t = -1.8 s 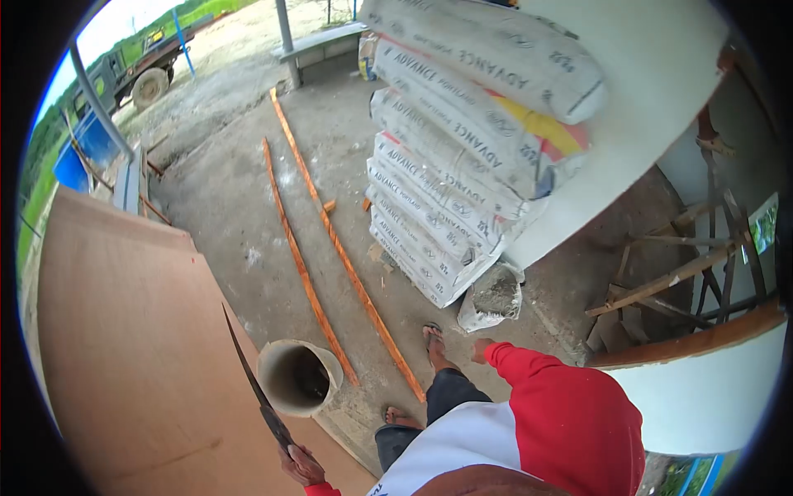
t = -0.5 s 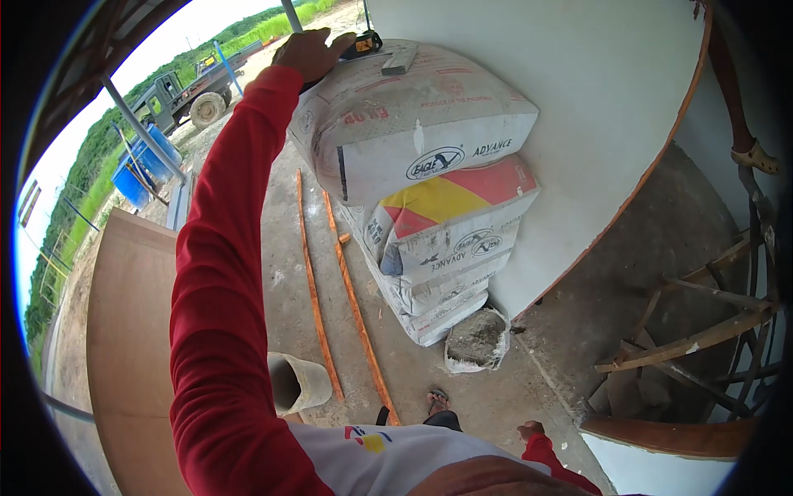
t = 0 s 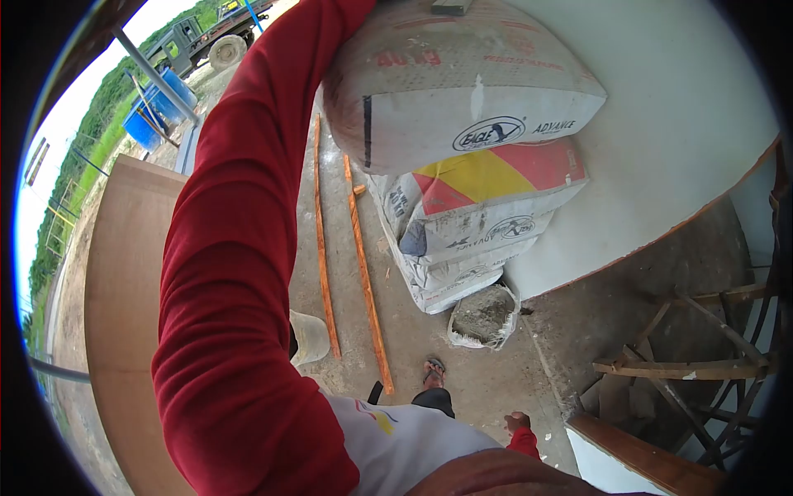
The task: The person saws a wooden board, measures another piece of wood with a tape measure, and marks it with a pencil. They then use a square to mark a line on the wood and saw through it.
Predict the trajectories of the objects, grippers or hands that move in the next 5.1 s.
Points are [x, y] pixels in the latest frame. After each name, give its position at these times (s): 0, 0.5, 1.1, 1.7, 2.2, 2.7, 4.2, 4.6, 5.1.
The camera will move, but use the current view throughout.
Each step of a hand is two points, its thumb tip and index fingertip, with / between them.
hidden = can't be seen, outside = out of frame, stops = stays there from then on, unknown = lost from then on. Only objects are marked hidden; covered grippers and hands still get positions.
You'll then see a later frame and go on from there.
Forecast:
black and yellow tape measure: hidden hidden [332, 478] [425, 476] [396, 481] outside [219, 416] [239, 434] [256, 449]
long reddish wooden strip: [363, 267] [363, 267] [363, 267] [370, 297] [315, 281] [266, 410] [325, 341] stops

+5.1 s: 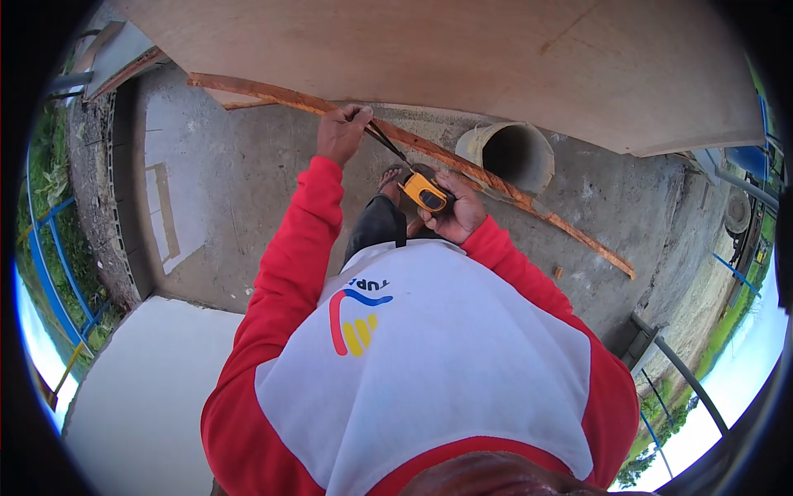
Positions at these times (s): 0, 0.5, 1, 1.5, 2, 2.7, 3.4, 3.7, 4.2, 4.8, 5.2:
black and yellow tape measure: [426, 193] [430, 198] [462, 213] [439, 186] [443, 172] [545, 263] [560, 295] [575, 298] [587, 282] [548, 240] [530, 212]
long reddish wooden strip: [461, 165] [461, 165] [461, 165] [461, 165] [401, 132] [574, 209] [551, 214] [572, 234] [535, 209] [456, 174] [433, 156]
left hand: [372, 119]/[365, 115] [415, 189]/[402, 187] [93, 146]/[94, 148] [243, 105]/[249, 105] [262, 93]/[267, 93] [532, 187]/[528, 175] [567, 230]/[568, 226] [567, 235]/[567, 229] [539, 212]/[518, 205] [450, 172]/[432, 174] [416, 156]/[398, 159]
right hand: [441, 173]/[424, 169] [417, 208]/[422, 175] [462, 196]/[461, 199] [421, 166]/[430, 170] [426, 150]/[434, 159] [543, 246]/[543, 250] [558, 282]/[555, 285] [572, 285]/[571, 288] [581, 269]/[580, 268] [536, 222]/[540, 223] [514, 195]/[520, 198]

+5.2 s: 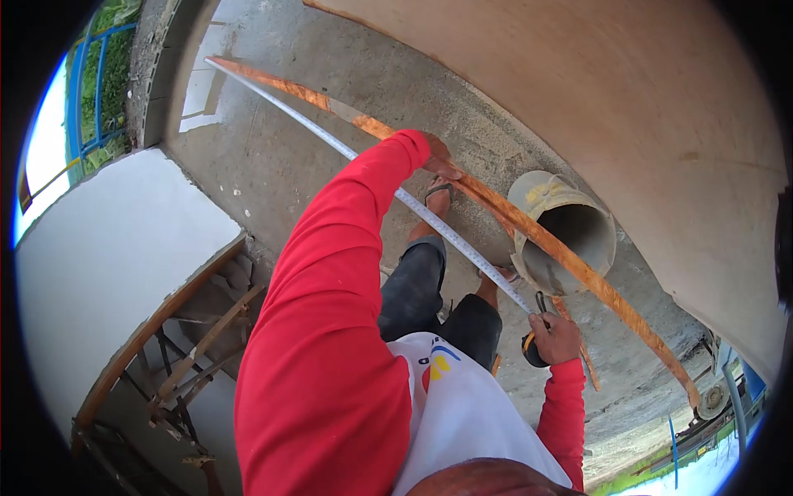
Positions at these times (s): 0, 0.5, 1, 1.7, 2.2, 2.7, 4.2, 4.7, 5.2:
black and yellow tape measure: [534, 350] [547, 319] [571, 304] [612, 334] [653, 368] [657, 370] [660, 348] stops
long reddish wooden strip: [477, 190] [493, 211] [502, 220] [565, 250] [620, 306] [627, 318] [627, 301] [631, 304] [626, 298]
yellow pencil: hidden hidden hidden hidden hidden hidden [638, 334] [630, 325] [609, 333]
left hand: [456, 178]/[435, 165] [400, 154]/[381, 146] [388, 153]/[375, 145] [413, 197]/[411, 178] outside/[597, 474] unknown
right hand: [533, 319]/[538, 322] [544, 288]/[549, 297] [569, 277]/[573, 285] [614, 310]/[616, 315] [660, 353]/[660, 355] [668, 355]/[668, 355] [668, 333]/[673, 321] stops

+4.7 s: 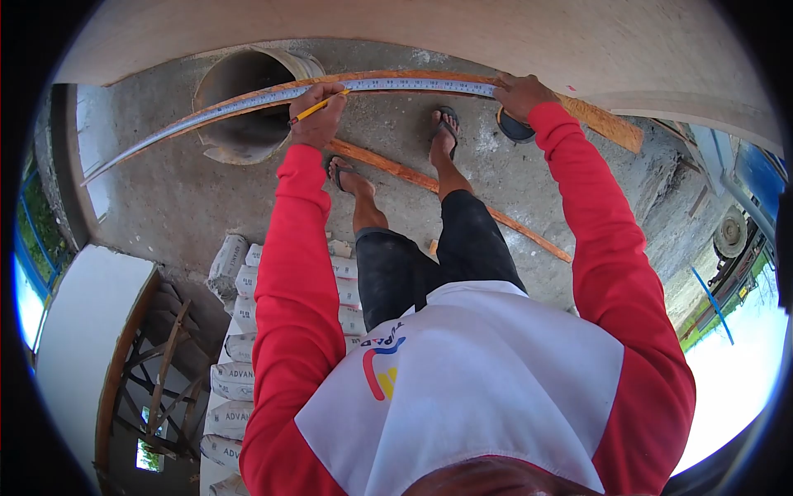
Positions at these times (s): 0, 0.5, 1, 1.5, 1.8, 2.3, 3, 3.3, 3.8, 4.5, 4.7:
black and yellow tape measure: [515, 125] [517, 125] [521, 123] [519, 125] [517, 128] [517, 127] [517, 129] [517, 130] [516, 138] [519, 144] [535, 197]
long reddish wooden strip: [297, 87] [293, 86] [286, 87] [286, 88] [291, 86] [300, 88] [300, 88] [301, 89] [302, 88] [218, 114] [218, 114]
yellow pencil: [316, 108] [281, 141] [281, 174] [294, 157] [331, 109] [360, 85] [359, 80] [360, 80] [359, 78] [352, 77] [262, 166]
left hand: [342, 96]/[342, 91] [301, 126]/[301, 120] [298, 160]/[299, 157] [314, 143]/[315, 138] [351, 102]/[351, 95] [381, 81]/[381, 76] [382, 79]/[380, 77] [383, 79]/[381, 76] [382, 78]/[380, 75] [370, 71]/[370, 69] [267, 138]/[281, 132]
right hand: [497, 91]/[499, 74] [499, 91]/[498, 76] [501, 93]/[497, 78] [497, 91]/[502, 71] [493, 92]/[511, 65] [494, 95]/[508, 78] [507, 103]/[496, 99] [506, 104]/[495, 98] [496, 103]/[500, 76] [501, 112]/[502, 81] [506, 172]/[507, 171]

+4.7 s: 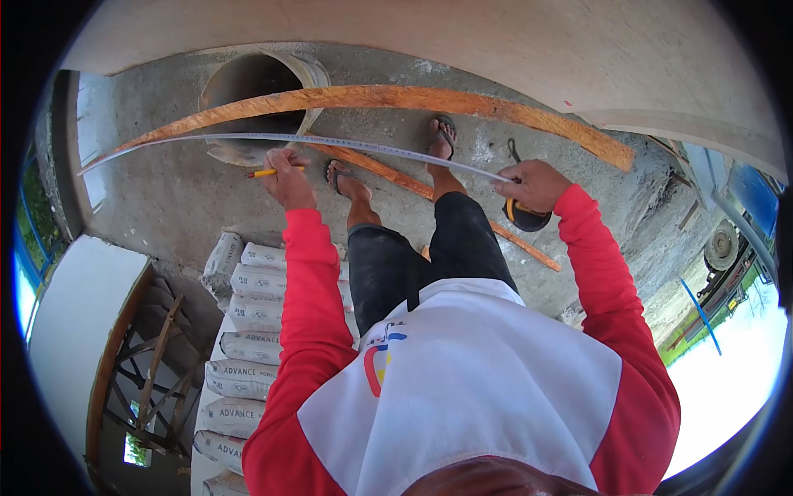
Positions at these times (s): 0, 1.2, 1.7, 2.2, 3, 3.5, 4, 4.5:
black and yellow tape measure: [527, 213] [373, 289] [431, 264] [460, 263] [297, 381] outside outside outside
yellow pencil: [270, 172] [258, 268] [249, 262] [264, 260] [299, 387] [356, 398] [412, 360] [399, 368]
left hand: [276, 145]/[289, 139] [242, 266]/[261, 258] [255, 248]/[264, 243] [272, 245]/[278, 243] [309, 392]/[318, 376] [359, 397]/[366, 390] [409, 360]/[417, 353] [397, 367]/[404, 360]
right hand: [500, 190]/[502, 189] [320, 293]/[345, 284] [370, 326]/[357, 237] [412, 315]/[379, 246] [293, 410]/[229, 401] outside outside outside

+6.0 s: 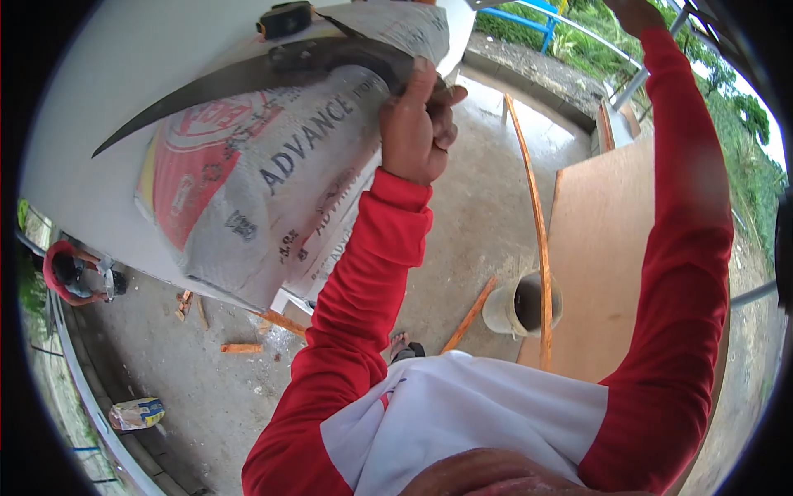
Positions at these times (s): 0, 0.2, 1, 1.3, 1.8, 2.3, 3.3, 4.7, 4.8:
long reddish wooden strip: [544, 267] [544, 267] [544, 267] [557, 337] [551, 343] [551, 346] [551, 345] [545, 428] [545, 427]
yellow pencil: hidden [439, 169] [485, 347] [510, 358] [559, 360] [549, 376] [546, 378] [522, 374] [523, 374]
metal try square: hidden hidden [532, 407] [530, 402] [520, 387] [521, 385] [520, 386] [527, 387] [527, 387]
left hand: [423, 65]/[438, 86] [424, 131]/[451, 132] [487, 356]/[482, 355] [513, 363]/[504, 363] [563, 366]/[558, 364] [551, 379]/[552, 375] [549, 380]/[550, 378] [523, 377]/[526, 374] [525, 376]/[527, 374]
right hand: outside [612, 52]/[623, 38] [561, 409]/[567, 408] [551, 408]/[565, 401] [538, 398]/[556, 385] [539, 397]/[557, 385] [539, 397]/[556, 385] [537, 390]/[544, 389] [537, 390]/[544, 389]

